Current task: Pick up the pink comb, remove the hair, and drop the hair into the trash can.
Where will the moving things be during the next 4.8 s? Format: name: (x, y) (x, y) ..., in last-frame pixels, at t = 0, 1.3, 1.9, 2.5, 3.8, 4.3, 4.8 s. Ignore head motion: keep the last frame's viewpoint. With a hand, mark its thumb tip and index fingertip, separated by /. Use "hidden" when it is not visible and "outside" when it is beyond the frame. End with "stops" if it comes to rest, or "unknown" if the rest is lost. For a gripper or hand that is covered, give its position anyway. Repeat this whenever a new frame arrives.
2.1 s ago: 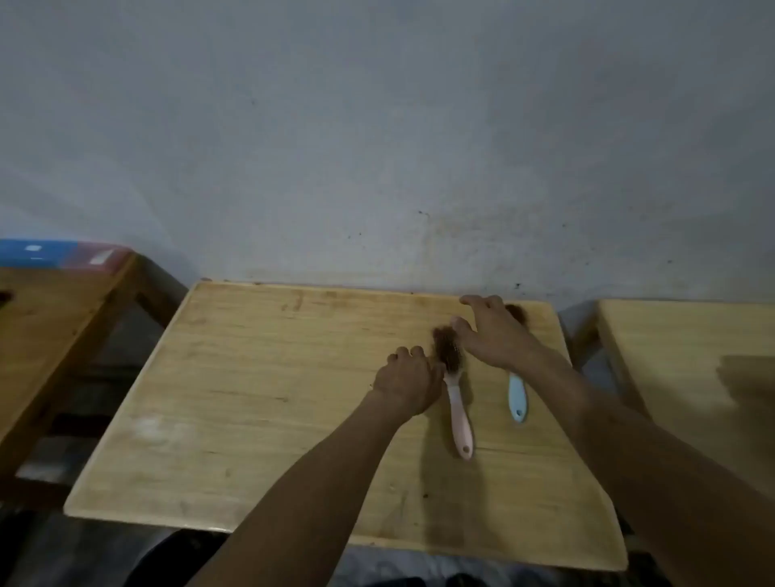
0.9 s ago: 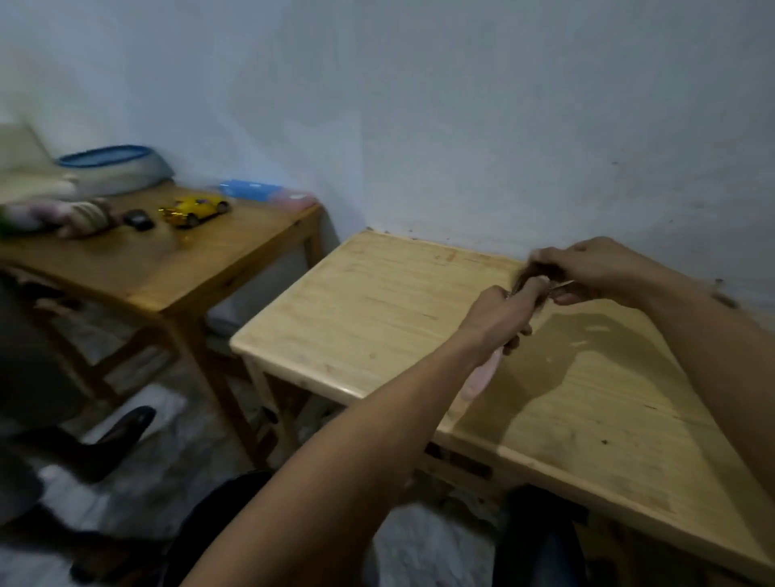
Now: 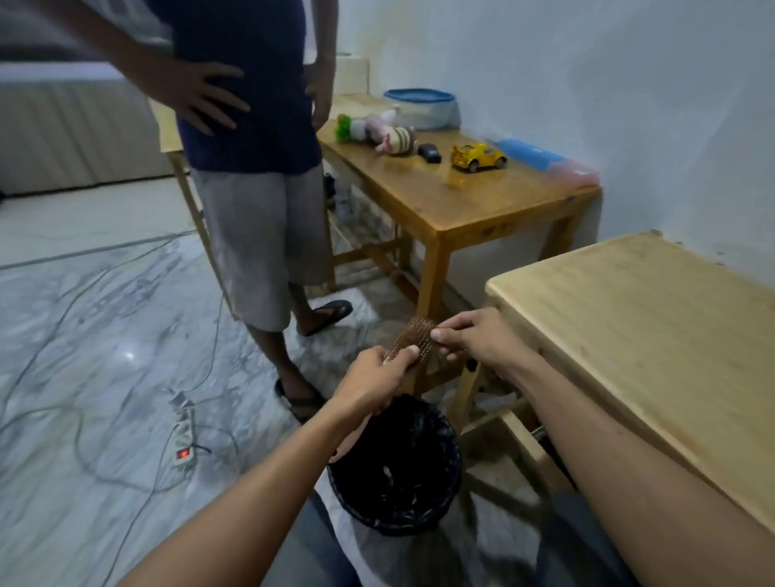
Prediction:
pink comb: (390, 363) (382, 425) (376, 422) (376, 432) (378, 414) (362, 412) (401, 390)
clump of brown hair: (418, 335) (421, 409) (416, 409) (422, 412) (425, 416) (419, 414) (443, 416)
left hand: (418, 343)/(400, 368) (407, 419)/(385, 429) (402, 412)/(377, 423) (396, 433)/(384, 429) (401, 408)/(389, 416) (383, 403)/(370, 423) (414, 370)/(401, 420)
right hand: (433, 334)/(435, 336) (415, 395)/(419, 388) (421, 381)/(418, 379) (461, 390)/(457, 392) (426, 391)/(426, 400) (472, 374)/(475, 382) (428, 373)/(421, 376)

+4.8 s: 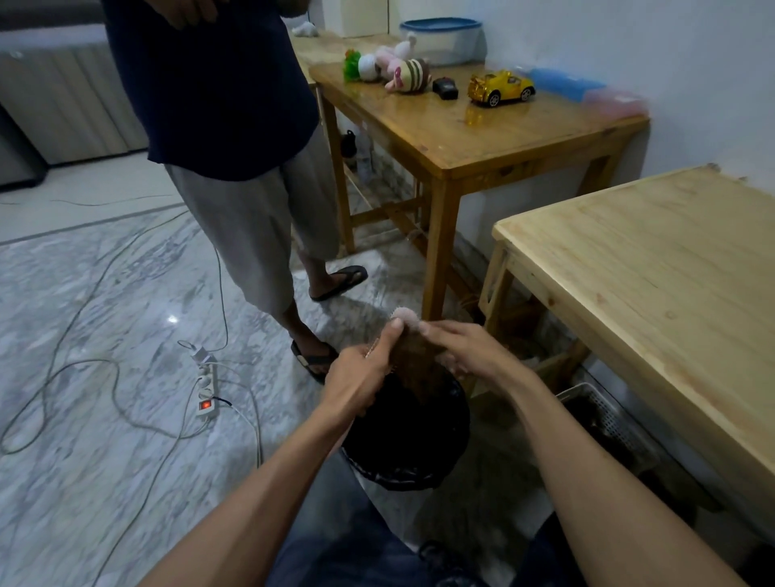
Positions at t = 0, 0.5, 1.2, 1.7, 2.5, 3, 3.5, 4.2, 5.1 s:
pink comb: (387, 339) (342, 323) (385, 323) (334, 331) (385, 330) (358, 330) (353, 335) (353, 354) (329, 335)
clump of brown hair: (417, 361) (422, 369) (413, 402) (433, 403) (403, 423) stops
left hand: (400, 317)/(390, 371) (339, 300)/(341, 349) (385, 294)/(370, 348) (329, 302)/(330, 343) (383, 298)/(373, 354) (367, 297)/(356, 335) (359, 298)/(362, 338) (352, 356)/(357, 351) (330, 342)/(337, 338)
right hand: (420, 323)/(417, 328) (444, 345)/(444, 355) (402, 349)/(398, 360) (410, 354)/(409, 369) (408, 343)/(419, 321) (392, 340)/(392, 365) (417, 349)/(415, 359) (429, 336)/(426, 356) (426, 344)/(423, 360)

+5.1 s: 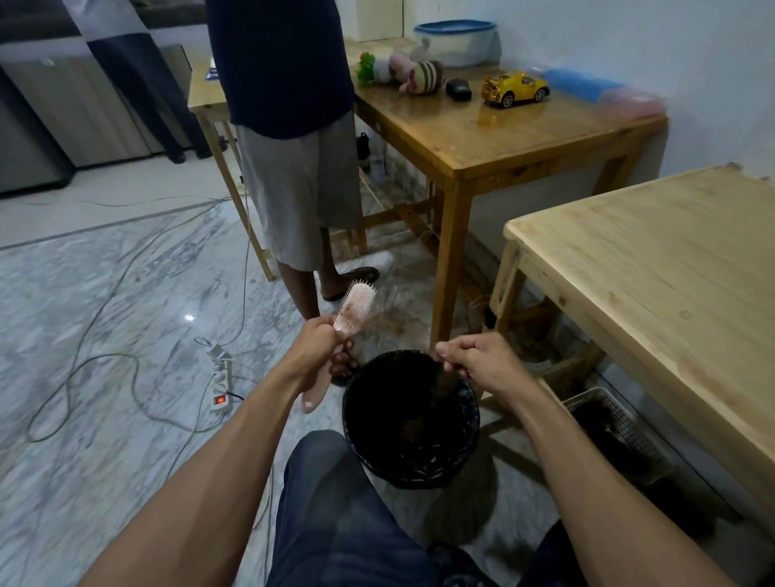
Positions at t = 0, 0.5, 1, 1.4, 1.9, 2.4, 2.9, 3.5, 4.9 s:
pink comb: (340, 332) (381, 324) (356, 321) (389, 328) (366, 329) (380, 324) (373, 319) (364, 309) (380, 311)
left hand: (342, 338)/(349, 335) (379, 331)/(391, 320) (359, 327)/(364, 312) (389, 337)/(400, 313) (373, 332)/(380, 310) (378, 334)/(391, 312) (372, 325)/(379, 304) (366, 313)/(369, 291) (376, 319)/(387, 293)
right hand: (436, 342)/(433, 357) (401, 326)/(401, 329) (429, 335)/(424, 339) (409, 305)/(408, 319) (418, 325)/(419, 339) (414, 303)/(414, 314) (421, 315)/(418, 327) (436, 370)/(422, 353) (412, 324)/(409, 298)

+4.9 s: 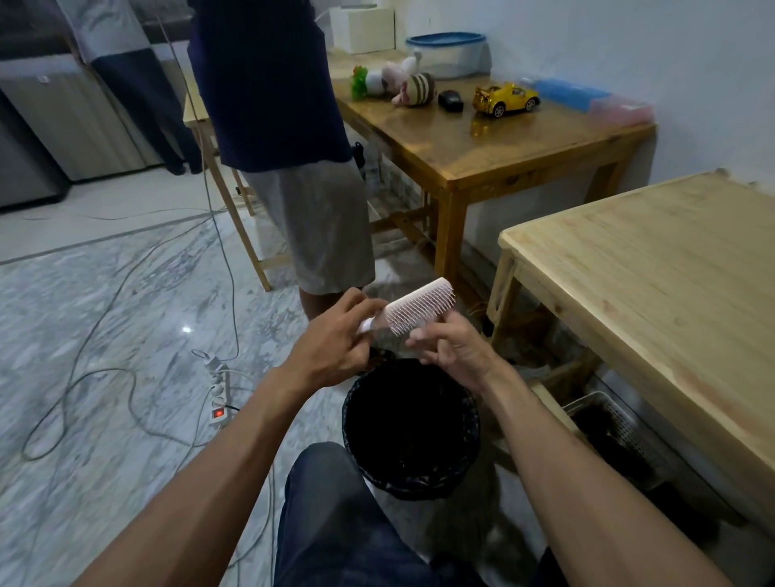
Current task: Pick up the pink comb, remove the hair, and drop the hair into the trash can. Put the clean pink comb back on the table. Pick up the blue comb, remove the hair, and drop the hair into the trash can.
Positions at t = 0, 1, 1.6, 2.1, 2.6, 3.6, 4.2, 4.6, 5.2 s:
pink comb: (378, 323) (351, 315) (394, 309) (582, 245) outside outside outside stops
left hand: (373, 332)/(384, 305) (348, 326)/(350, 306) (397, 309)/(400, 310) (569, 271)/(561, 257) outside outside outside unknown
right hand: (410, 336)/(406, 309) (414, 363)/(416, 357) (425, 278)/(426, 277) (633, 207)/(629, 214) outside outside outside outside outside

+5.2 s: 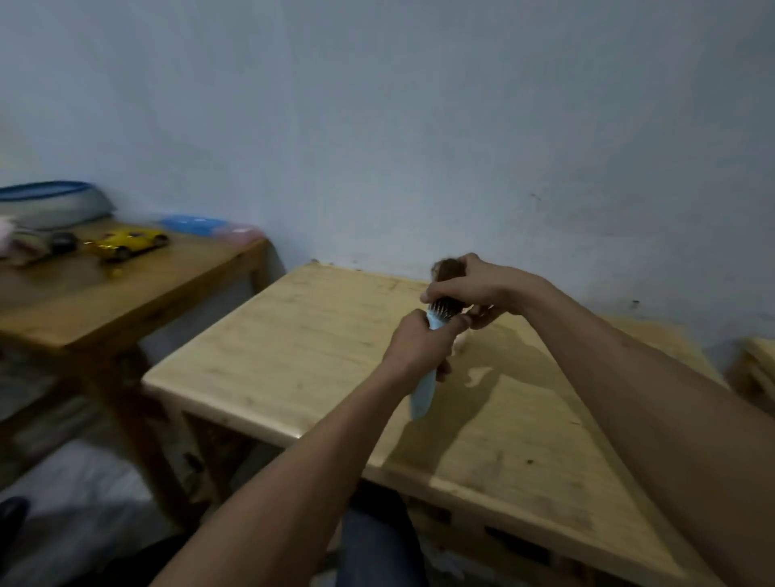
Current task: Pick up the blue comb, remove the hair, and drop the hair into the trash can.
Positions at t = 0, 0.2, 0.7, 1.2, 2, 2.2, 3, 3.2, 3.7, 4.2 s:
blue comb: (434, 327) (339, 348) (139, 485) outside outside outside outside outside outside outside
clump of brown hair: (448, 276) (359, 300) (183, 443) outside outside (100, 571) outside outside (35, 584) outside
left hand: (465, 315)/(444, 329) (367, 326)/(353, 355) (181, 462)/(153, 481) outside outside outside outside outside outside outside
right hand: (422, 297)/(449, 278) (331, 319)/(356, 331) (182, 412)/(182, 405) (64, 579)/(86, 584) (97, 570)/outside (141, 524)/(149, 539) (126, 555)/(147, 535) (91, 553)/(109, 530) (73, 577)/outside (96, 573)/(125, 537)

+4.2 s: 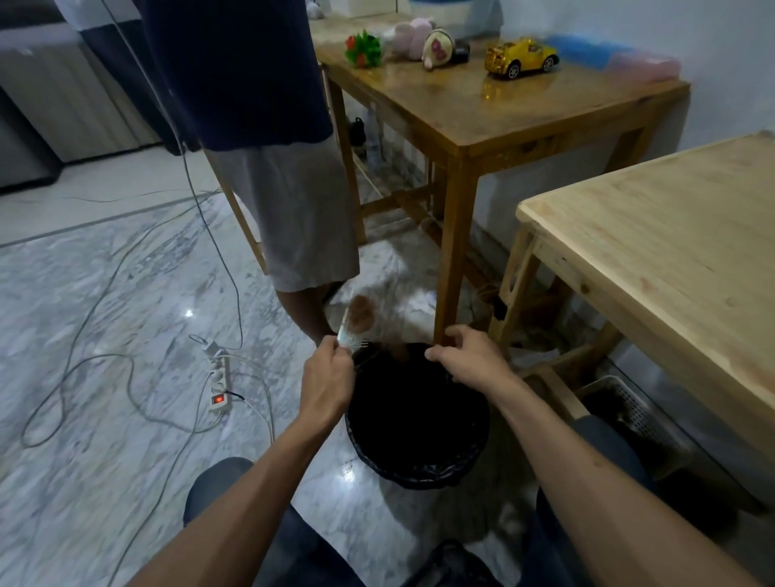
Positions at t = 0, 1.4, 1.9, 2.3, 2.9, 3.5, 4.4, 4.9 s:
blue comb: (344, 345) (328, 342) (372, 344) (386, 343) (395, 331) (346, 324) (388, 306) (357, 312)
clump of brown hair: (361, 315) (425, 343) (433, 366) stops
left hand: (344, 348)/(351, 358) (323, 343)/(324, 350) (369, 339)/(367, 347) (383, 337)/(375, 345) (395, 330)/(388, 330) (340, 325)/(348, 288) (378, 311)/(391, 287) (365, 312)/(356, 317)
right hand: (424, 345)/(438, 332) (451, 326)/(450, 335) (430, 329)/(447, 307) (435, 312)/(433, 317) (420, 335)/(412, 316) (433, 310)/(428, 335) (381, 348)/(373, 356) (436, 371)/(425, 362)

